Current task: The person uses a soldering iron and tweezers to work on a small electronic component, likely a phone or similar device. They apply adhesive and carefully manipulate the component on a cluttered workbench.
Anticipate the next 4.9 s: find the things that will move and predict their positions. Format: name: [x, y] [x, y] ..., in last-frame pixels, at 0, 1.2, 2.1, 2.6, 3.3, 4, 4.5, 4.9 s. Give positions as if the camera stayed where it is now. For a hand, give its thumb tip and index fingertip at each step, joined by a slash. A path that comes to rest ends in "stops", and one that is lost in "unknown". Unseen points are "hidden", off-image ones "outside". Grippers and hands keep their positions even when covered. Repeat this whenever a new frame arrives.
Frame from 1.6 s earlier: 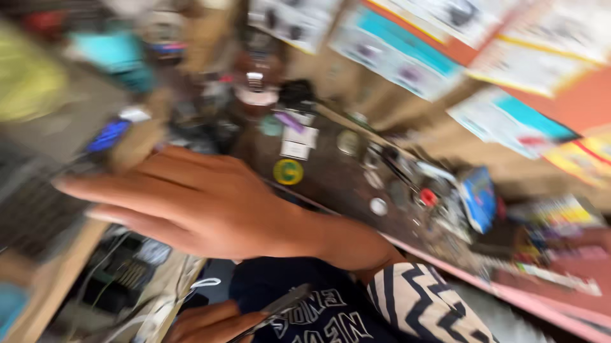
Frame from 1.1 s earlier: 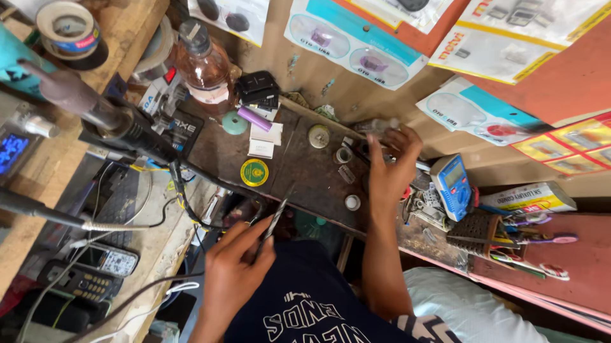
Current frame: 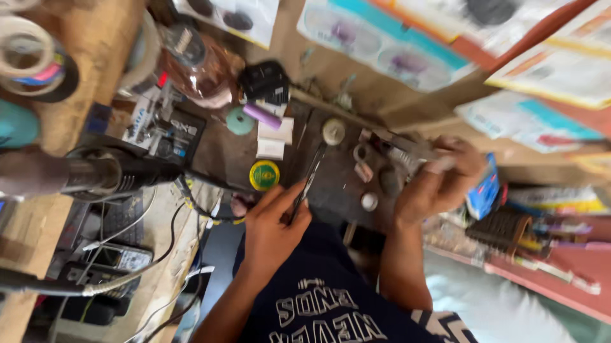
thin dark smartphone: [305, 186] [318, 174] [320, 174] stops
purple and silver glue tube: [420, 154] [401, 177] [374, 180] stops
left hand: [305, 205]/[303, 179] [318, 193]/[317, 176] stops
right hand: [435, 159]/[443, 158] [488, 171]/[450, 196] [454, 179]/[419, 204] [450, 179]/[416, 205] [452, 177]/[420, 201] stops

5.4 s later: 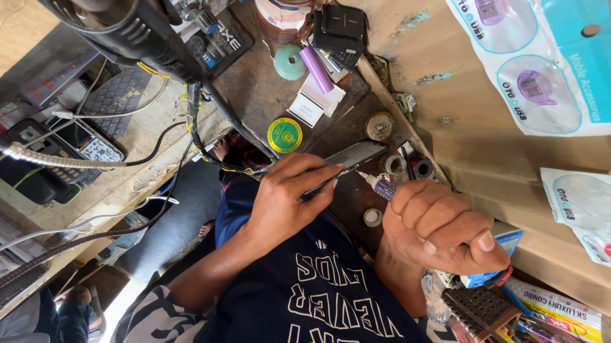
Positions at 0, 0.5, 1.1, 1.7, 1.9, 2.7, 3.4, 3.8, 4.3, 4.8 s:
thin dark smartphone: [344, 167] [345, 167] [347, 166] [348, 166] [348, 166] [343, 166] [338, 167] [326, 165] [325, 169] [330, 169]
purple and silver glue tube: [397, 196] [398, 196] [400, 196] [399, 196] [399, 196] [401, 196] [448, 242] [484, 217] [454, 188] [445, 174]

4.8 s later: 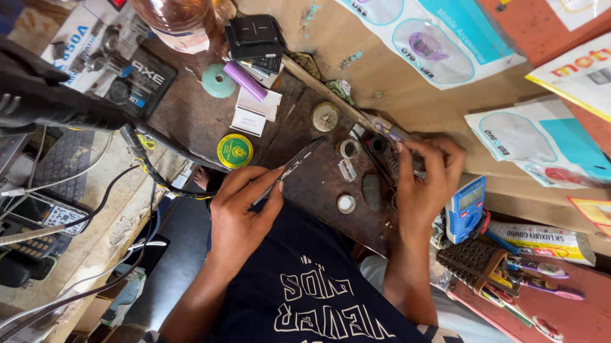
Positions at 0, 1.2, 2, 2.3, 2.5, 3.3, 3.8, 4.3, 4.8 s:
thin dark smartphone: [288, 169] [279, 178] [284, 175] [290, 172] [293, 171] [298, 168] stops
black tweezers: [378, 165] [378, 165] [407, 221] [405, 202] [394, 198] [368, 197] stops
right hand: [400, 147]/[411, 145] [438, 227]/[444, 219] [402, 222]/[403, 203] [398, 215]/[402, 198] [375, 201]/[388, 190] [352, 196]/[357, 191] stops

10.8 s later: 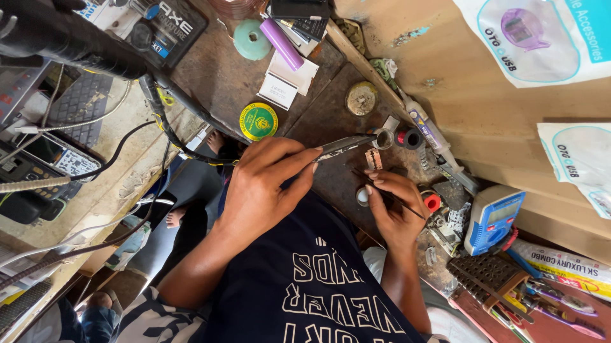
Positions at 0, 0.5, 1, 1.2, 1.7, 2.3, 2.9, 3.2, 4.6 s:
black tweezers: [390, 194] [390, 193] [391, 200] [378, 223] [368, 235] [389, 207] [389, 207] [389, 204] [391, 210]
right hand: [367, 187]/[378, 181] [367, 188]/[378, 181] [368, 189]/[378, 186] [365, 208]/[366, 202] [366, 225]/[360, 215] [372, 198]/[380, 196] [370, 199]/[379, 196] stops

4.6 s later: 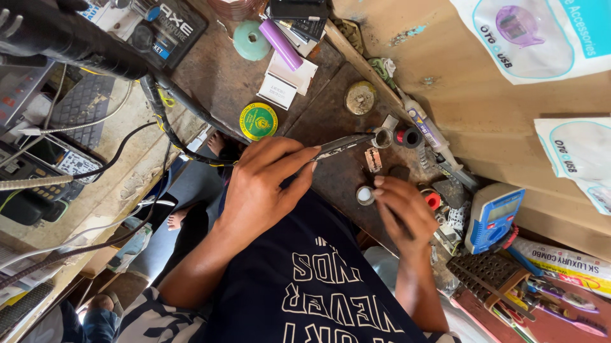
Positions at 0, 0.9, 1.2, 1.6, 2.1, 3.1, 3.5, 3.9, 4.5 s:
black tweezers: [390, 209] [391, 220] [383, 217] [369, 218] [368, 217] [339, 205] [339, 206] [337, 205] [336, 201]
left hand: [311, 166]/[315, 148] [311, 166]/[316, 148] [310, 167]/[315, 148] [308, 166]/[314, 150] [307, 166]/[312, 150] [316, 182]/[319, 171] [314, 180]/[319, 170] [314, 179]/[318, 171] [311, 177]/[317, 165]
right hand: [371, 194]/[376, 191] [371, 208]/[378, 202] [366, 204]/[379, 204] [356, 203]/[367, 208] [355, 204]/[364, 208] [337, 222]/[347, 226] [335, 220]/[344, 223] stops

